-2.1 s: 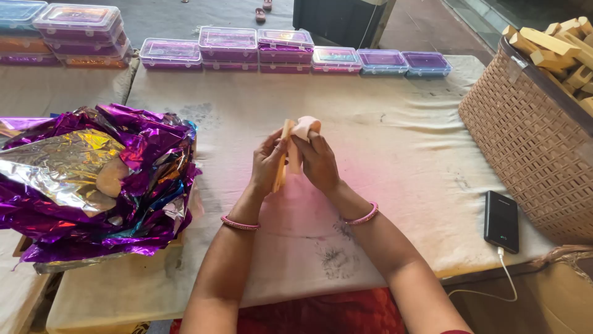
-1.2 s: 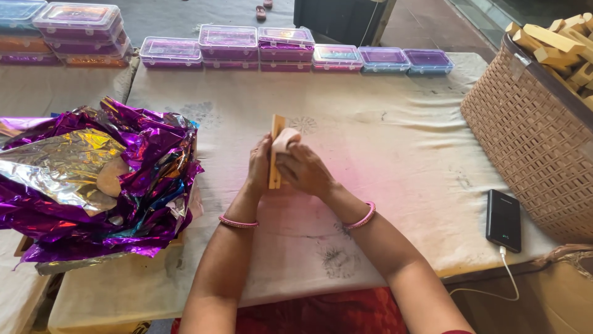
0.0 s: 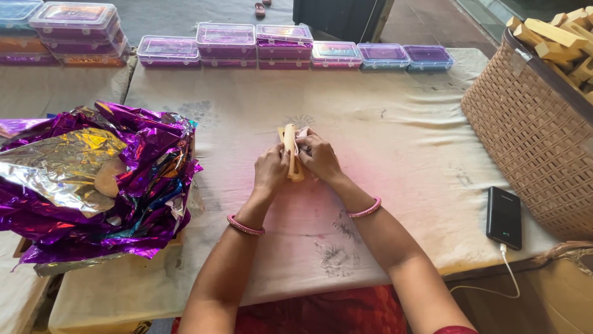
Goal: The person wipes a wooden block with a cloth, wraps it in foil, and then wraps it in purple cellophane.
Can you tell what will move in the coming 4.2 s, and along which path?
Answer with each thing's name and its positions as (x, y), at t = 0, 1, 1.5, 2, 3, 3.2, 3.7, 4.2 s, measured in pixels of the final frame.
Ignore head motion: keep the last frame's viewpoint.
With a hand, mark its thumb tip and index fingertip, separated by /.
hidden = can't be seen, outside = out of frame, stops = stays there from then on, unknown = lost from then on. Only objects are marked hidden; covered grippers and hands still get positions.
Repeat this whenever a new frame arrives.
light wooden block piece: (292, 152) (269, 129) (305, 149) (267, 137) (263, 148) (286, 143) (295, 146) (292, 141)
pale pink cloth: (303, 136) (272, 142) (308, 131) (275, 133) (273, 144) (296, 129) (286, 139) (292, 137)
left hand: (288, 149)/(282, 142) (260, 136)/(266, 122) (305, 159)/(306, 142) (259, 137)/(255, 119) (250, 136)/(231, 123) (279, 139)/(266, 126) (287, 160)/(279, 148) (281, 152)/(277, 148)
right hand: (298, 151)/(296, 140) (278, 171)/(268, 162) (329, 124)/(317, 122) (283, 159)/(278, 157) (279, 173)/(277, 151) (304, 149)/(305, 139) (284, 151)/(284, 143) (285, 153)/(284, 145)

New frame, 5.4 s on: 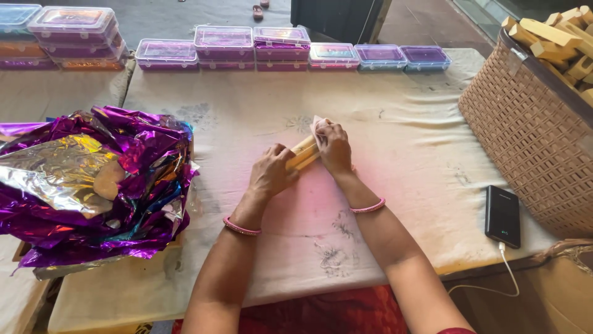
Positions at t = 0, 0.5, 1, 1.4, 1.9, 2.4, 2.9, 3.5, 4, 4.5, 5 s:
light wooden block piece: (301, 154) (298, 159) (304, 152) (300, 164) (308, 152) (295, 155) (300, 150) (299, 133) (279, 119) (289, 128) (288, 131)
pale pink cloth: (320, 128) (306, 135) (303, 126) (306, 139) (301, 137) (300, 134) (322, 127) (291, 126) (273, 137) (312, 107) (305, 103)
left hand: (296, 172)/(293, 156) (288, 161)/(288, 150) (292, 154)/(291, 146) (305, 179)/(297, 157) (289, 162)/(289, 157) (294, 161)/(288, 148) (292, 164)/(286, 147) (286, 131)/(286, 138) (268, 128)/(281, 128) (279, 129)/(289, 133) (276, 131)/(285, 124)
right hand: (318, 134)/(319, 129) (297, 154)/(292, 147) (297, 152)/(287, 142) (315, 138)/(313, 134) (295, 155)/(288, 146) (306, 143)/(305, 128) (323, 132)/(322, 124) (299, 141)/(296, 129) (281, 160)/(278, 148) (316, 120)/(314, 110) (299, 127)/(299, 108)

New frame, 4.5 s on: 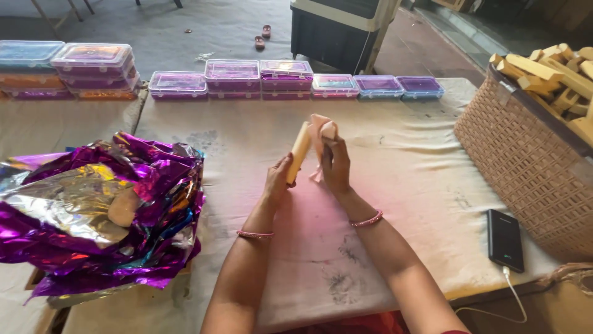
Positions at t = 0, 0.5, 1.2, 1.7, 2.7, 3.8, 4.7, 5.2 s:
light wooden block piece: (298, 153) (298, 156) (289, 150) (289, 152) (294, 157) (303, 156) (297, 158) (308, 166)
pale pink cloth: (322, 135) (317, 131) (295, 146) (299, 140) (314, 129) (320, 139) (305, 154) (326, 148)
left hand: (289, 154)/(298, 158) (287, 157)/(295, 150) (275, 154)/(286, 150) (276, 156)/(287, 148) (284, 158)/(293, 151) (296, 161)/(300, 158) (286, 157)/(299, 162) (318, 182)/(304, 159)
right hand: (326, 147)/(325, 138) (311, 154)/(311, 136) (298, 165)/(295, 151) (300, 161)/(298, 147) (297, 162)/(304, 138) (317, 154)/(315, 139) (300, 175)/(293, 171) (327, 152)/(324, 149)

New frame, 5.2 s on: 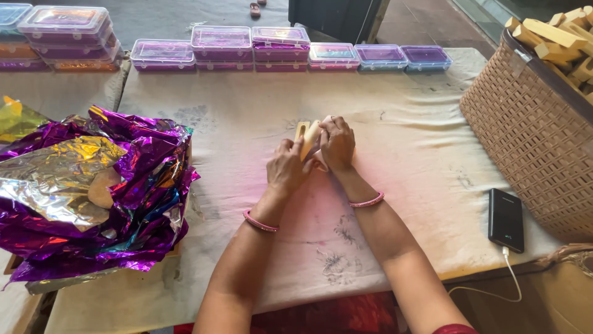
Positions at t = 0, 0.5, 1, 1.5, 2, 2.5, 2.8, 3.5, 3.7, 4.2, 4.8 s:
light wooden block piece: (305, 144) (297, 131) (289, 127) (281, 125) (287, 130) (295, 136) (289, 128) (301, 145) (304, 151) (302, 140) (295, 139)
pale pink cloth: (324, 125) (299, 127) (290, 125) (286, 134) (293, 130) (320, 108) (293, 133) (322, 123) (324, 144) (319, 150) (326, 108)
left hand: (315, 160)/(300, 136) (286, 133)/(290, 126) (273, 130)/(289, 126) (271, 133)/(265, 117) (276, 136)/(282, 122) (282, 135)/(293, 127) (275, 134)/(284, 124) (294, 142)/(302, 134) (297, 148)/(306, 141) (287, 142)/(299, 132) (285, 138)/(295, 130)
right hand: (324, 129)/(322, 126) (298, 146)/(288, 137) (290, 153)/(282, 140) (290, 154)/(283, 142) (295, 147)/(292, 136) (311, 128)/(312, 113) (281, 155)/(277, 145) (316, 124)/(316, 111) (329, 115)/(320, 121) (327, 121)/(323, 124) (299, 140)/(310, 114)

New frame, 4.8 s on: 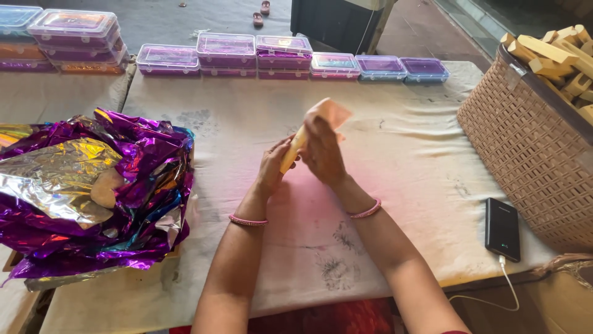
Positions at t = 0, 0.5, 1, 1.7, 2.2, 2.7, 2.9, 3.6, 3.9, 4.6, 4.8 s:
pale pink cloth: (328, 114) (326, 114) (307, 125) (314, 135) (318, 132) (321, 129) (308, 128) (298, 135) (327, 131) (320, 129) (328, 126)
left hand: (286, 143)/(296, 135) (284, 141)/(293, 132) (283, 143)/(287, 130) (286, 160)/(266, 126) (293, 161)/(284, 130) (293, 164)/(272, 120) (290, 161)/(270, 120) (287, 151)/(271, 119) (294, 162)/(275, 121) (299, 158)/(292, 138) (299, 153)/(293, 138)
right hand: (301, 146)/(313, 120) (298, 143)/(304, 119) (288, 153)/(288, 134) (306, 143)/(302, 131) (308, 140)/(304, 133) (308, 141)/(305, 134) (300, 147)/(293, 136) (292, 158)/(284, 147) (310, 143)/(310, 129) (309, 144)/(305, 129) (312, 141)/(311, 123)

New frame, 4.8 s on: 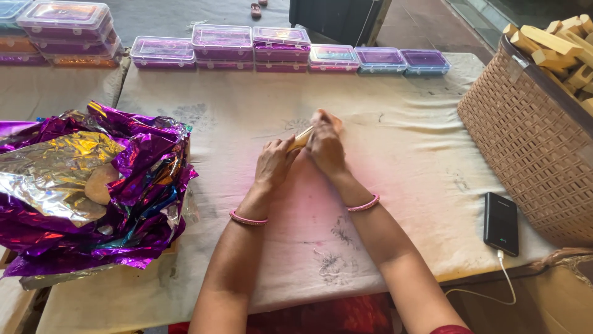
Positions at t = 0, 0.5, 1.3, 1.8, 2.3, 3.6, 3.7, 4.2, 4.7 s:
light wooden block piece: (300, 140) (274, 118) (284, 128) (278, 122) (280, 123) (302, 142) stops
pale pink cloth: (327, 122) (283, 126) (293, 115) (280, 124) (280, 123) (314, 128) stops
left hand: (299, 150)/(293, 135) (259, 134)/(273, 130) (271, 132)/(283, 129) (264, 131)/(272, 122) (267, 133)/(274, 123) (292, 143)/(301, 134) (293, 143)/(300, 134) (293, 143)/(299, 134) (295, 148)/(302, 137)
right hand: (312, 138)/(311, 119) (278, 162)/(274, 148) (279, 161)/(277, 143) (271, 176)/(267, 152) (275, 166)/(272, 146) (319, 125)/(325, 117) (318, 126)/(320, 116) (317, 126)/(320, 113) (317, 129)/(318, 119)

